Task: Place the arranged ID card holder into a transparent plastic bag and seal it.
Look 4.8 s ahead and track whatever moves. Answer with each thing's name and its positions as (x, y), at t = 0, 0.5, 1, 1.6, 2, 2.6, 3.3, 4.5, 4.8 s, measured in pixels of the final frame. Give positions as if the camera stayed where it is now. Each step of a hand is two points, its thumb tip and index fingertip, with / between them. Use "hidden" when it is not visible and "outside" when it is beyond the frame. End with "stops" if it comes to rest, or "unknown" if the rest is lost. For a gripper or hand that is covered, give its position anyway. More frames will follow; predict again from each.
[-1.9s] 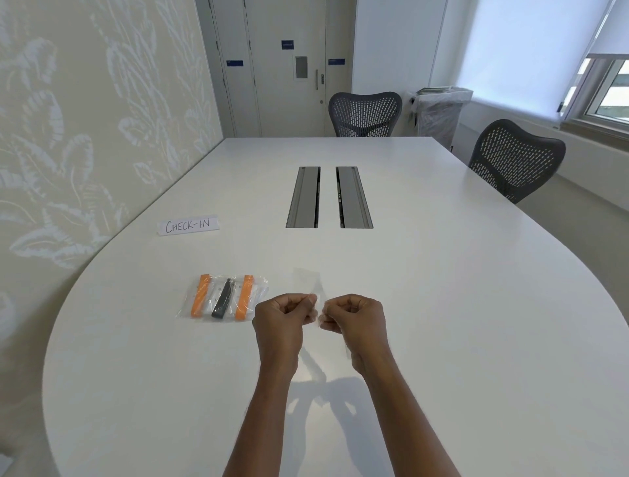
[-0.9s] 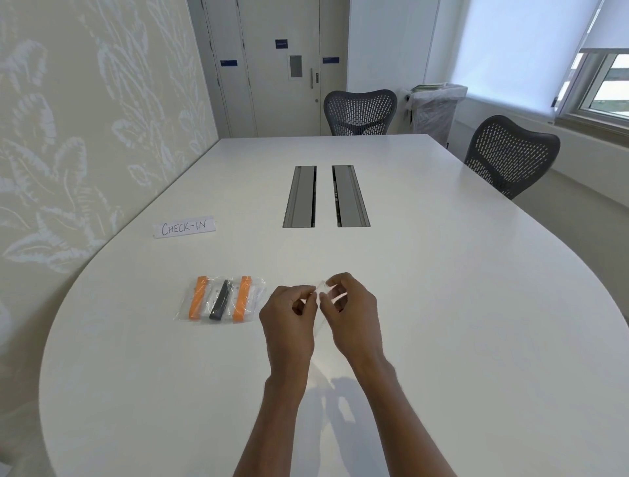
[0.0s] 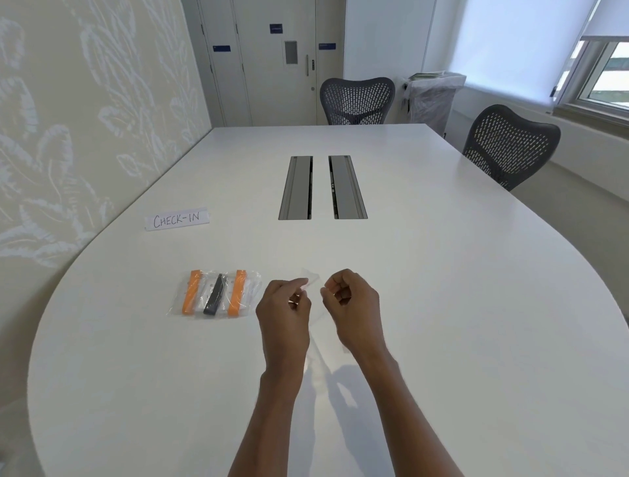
clear plastic bag: (313, 298) (306, 321) (315, 324) (312, 332) (311, 329) (320, 310) (329, 314) (326, 332) (329, 327)
ID card holder with black lanyard: hidden (354, 325) (355, 328) (351, 290) (329, 305) (328, 309) (332, 316) (330, 335) (332, 327)
left hand: (299, 293)/(305, 277) (295, 306)/(302, 296) (306, 311)/(309, 303) (301, 313)/(304, 308) (302, 300)/(307, 298) (314, 303)/(319, 295) (318, 302)/(324, 300) (316, 310)/(316, 303) (315, 306)/(315, 302)
right hand: (327, 291)/(329, 292) (361, 308)/(369, 293) (349, 312)/(353, 306) (361, 292)/(374, 298) (332, 312)/(346, 319) (329, 313)/(334, 316) (327, 313)/(323, 311) (345, 313)/(335, 306) (348, 307)/(350, 298)

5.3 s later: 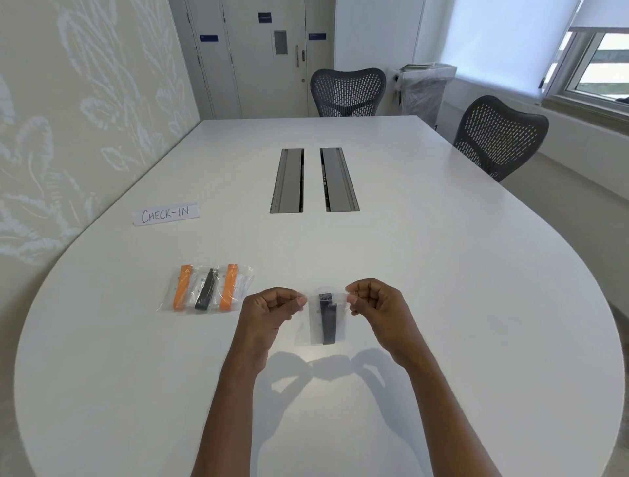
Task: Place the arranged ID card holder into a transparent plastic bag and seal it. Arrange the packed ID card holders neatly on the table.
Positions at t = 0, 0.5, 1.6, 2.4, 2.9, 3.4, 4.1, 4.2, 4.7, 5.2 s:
clear plastic bag: (323, 318) (322, 320) (320, 318) (308, 316) (253, 285) (252, 281) (252, 279) (251, 279) (245, 279) (227, 286)
ID card holder with black lanyard: (328, 319) (326, 321) (324, 318) (309, 318) (251, 285) (251, 280) (252, 278) (251, 278) (245, 278) (227, 286)
bagged card holder with orange lanyard: (182, 287) (182, 287) (182, 287) (182, 287) (182, 287) (182, 287) (181, 286) (184, 286) (193, 282) (197, 287)
bagged card holder with orange lanyard: (229, 287) (229, 287) (229, 287) (229, 287) (229, 287) (229, 287) (229, 287) (229, 287) (225, 286) (210, 289)
left hand: (304, 302)/(303, 299) (302, 304)/(301, 302) (315, 289)/(319, 285) (291, 288)/(289, 278) (228, 311)/(225, 296) (225, 318)/(233, 296) (175, 293)/(158, 282) (177, 287)/(155, 282) (198, 276)/(179, 280) (193, 286)/(186, 279)
right hand: (351, 297)/(348, 295) (356, 303)/(351, 310) (342, 317)/(341, 317) (303, 315)/(306, 305) (251, 281)/(270, 274) (250, 287)/(257, 275) (241, 281)/(264, 273) (239, 283)/(265, 272) (238, 278)/(260, 275) (210, 285)/(242, 270)

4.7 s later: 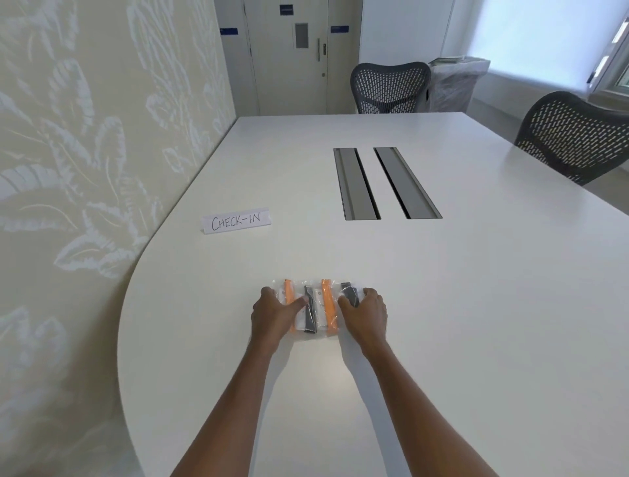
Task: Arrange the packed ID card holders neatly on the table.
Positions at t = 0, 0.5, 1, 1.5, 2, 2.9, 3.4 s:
clear plastic bag: (350, 298) (340, 309) (333, 313) (289, 292) (261, 255) (267, 236) (265, 232)
ID card holder with black lanyard: (350, 297) (340, 309) (333, 313) (289, 292) (261, 255) (267, 236) (265, 229)
bagged card holder with orange lanyard: (288, 300) (295, 306) (278, 309) (242, 294) (216, 260) (203, 248) (201, 242)
bagged card holder with black lanyard: (310, 308) (307, 316) (295, 317) (257, 298) (233, 261) (223, 246) (223, 246)
bagged card holder with orange lanyard: (329, 306) (318, 310) (308, 310) (268, 290) (242, 253) (247, 242) (245, 240)
left hand: (305, 296)/(278, 298) (301, 307)/(288, 299) (285, 310)/(280, 300) (253, 292)/(247, 277) (226, 258)/(222, 251) (194, 240)/(182, 248) (216, 247)/(202, 234)
right hand: (346, 298)/(364, 293) (324, 308)/(352, 290) (312, 305)/(319, 296) (263, 286)/(272, 279) (238, 254)/(249, 252) (250, 236)/(274, 226) (250, 240)/(258, 230)

